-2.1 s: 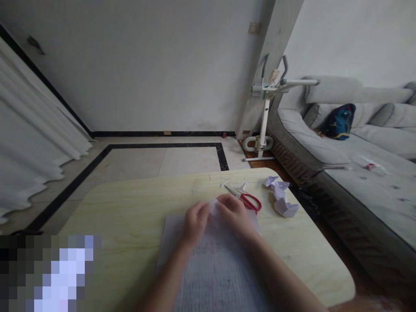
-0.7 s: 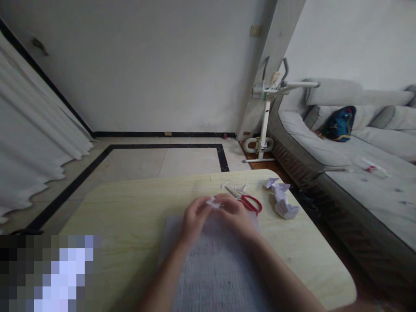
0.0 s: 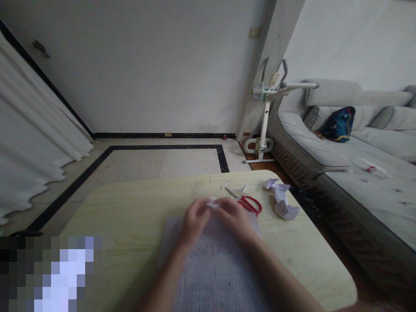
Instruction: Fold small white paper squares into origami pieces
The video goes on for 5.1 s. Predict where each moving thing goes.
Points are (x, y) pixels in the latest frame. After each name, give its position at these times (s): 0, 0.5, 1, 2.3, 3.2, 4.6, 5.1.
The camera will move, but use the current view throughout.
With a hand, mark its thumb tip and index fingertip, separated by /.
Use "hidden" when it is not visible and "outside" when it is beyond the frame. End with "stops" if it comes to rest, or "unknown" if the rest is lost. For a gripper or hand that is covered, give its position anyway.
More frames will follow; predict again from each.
left hand: (211, 207)/(211, 201) (211, 207)/(212, 204) (213, 207)/(212, 205) (210, 205)/(209, 202) (212, 206)/(213, 211) (212, 207)/(211, 204) (213, 208)/(214, 210)

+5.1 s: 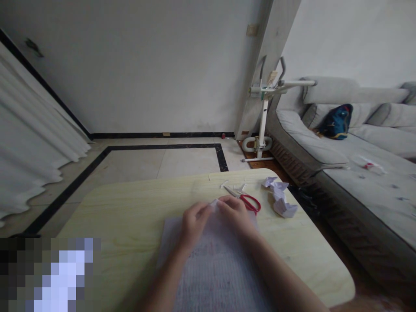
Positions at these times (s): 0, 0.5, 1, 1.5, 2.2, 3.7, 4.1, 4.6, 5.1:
left hand: (212, 207)/(213, 209) (213, 207)/(214, 213) (209, 204)/(210, 203) (209, 203)/(211, 204) (210, 205)/(207, 197) (208, 204)/(211, 208) (210, 206)/(210, 203) (212, 204)/(212, 204) (209, 203)/(207, 205)

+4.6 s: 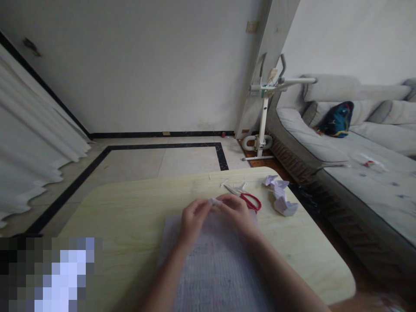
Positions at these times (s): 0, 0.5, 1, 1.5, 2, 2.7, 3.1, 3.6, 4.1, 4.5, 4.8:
left hand: (212, 203)/(212, 204) (209, 202)/(208, 204) (209, 202)/(208, 199) (211, 204)/(212, 209) (213, 206)/(211, 201) (212, 206)/(212, 213) (215, 210)/(217, 213) (216, 211)/(218, 211) (213, 206)/(215, 205) (209, 203)/(209, 201) (207, 202)/(205, 197)

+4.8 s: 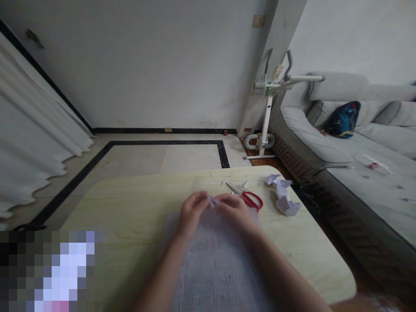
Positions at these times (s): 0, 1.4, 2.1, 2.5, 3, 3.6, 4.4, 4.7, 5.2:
left hand: (209, 199)/(207, 194) (207, 202)/(210, 204) (208, 201)/(209, 202) (213, 202)/(215, 199) (213, 201)/(213, 203) (210, 199)/(210, 204) (211, 199)/(210, 206) (213, 201)/(213, 206) (216, 203)/(216, 210)

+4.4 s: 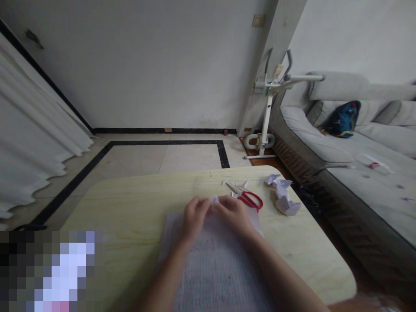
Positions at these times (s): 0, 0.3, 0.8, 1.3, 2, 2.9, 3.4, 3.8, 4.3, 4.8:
left hand: (211, 199)/(210, 206) (213, 201)/(213, 207) (216, 203)/(216, 210) (218, 206)/(220, 213) (219, 208)/(218, 214) (214, 203)/(218, 213) (216, 203)/(217, 213) (215, 205)/(213, 216) (209, 200)/(210, 204) (212, 201)/(213, 203)
right hand: (215, 205)/(212, 203) (217, 202)/(214, 206) (218, 201)/(216, 203) (221, 199)/(221, 207) (224, 195)/(227, 206) unknown

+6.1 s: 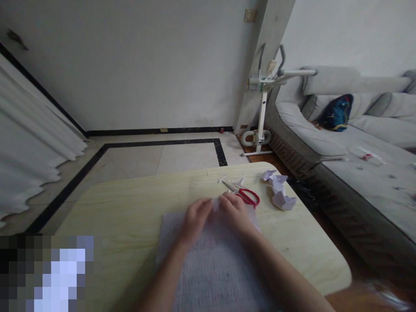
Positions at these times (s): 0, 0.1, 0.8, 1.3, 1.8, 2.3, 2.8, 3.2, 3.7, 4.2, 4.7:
small white folded paper: (216, 204) (216, 204) (216, 202) (211, 198) (209, 196) (212, 198) (214, 197) (219, 193) (212, 197) stops
left hand: (213, 203)/(215, 210) (213, 203)/(214, 216) (213, 205)/(212, 217) (208, 199)/(209, 209) (207, 198)/(207, 212) (209, 199)/(210, 212) (213, 201)/(214, 213) (205, 200)/(205, 208) (211, 201)/(212, 195) stops
right hand: (220, 198)/(224, 209) (221, 197)/(223, 208) (220, 198)/(221, 209) (225, 194)/(221, 202) (220, 197)/(217, 201) (215, 201)/(215, 205) (213, 203)/(213, 198) (219, 197)/(221, 195) (214, 203)/(211, 198) (211, 204)/(209, 200) (215, 203)/(211, 200)

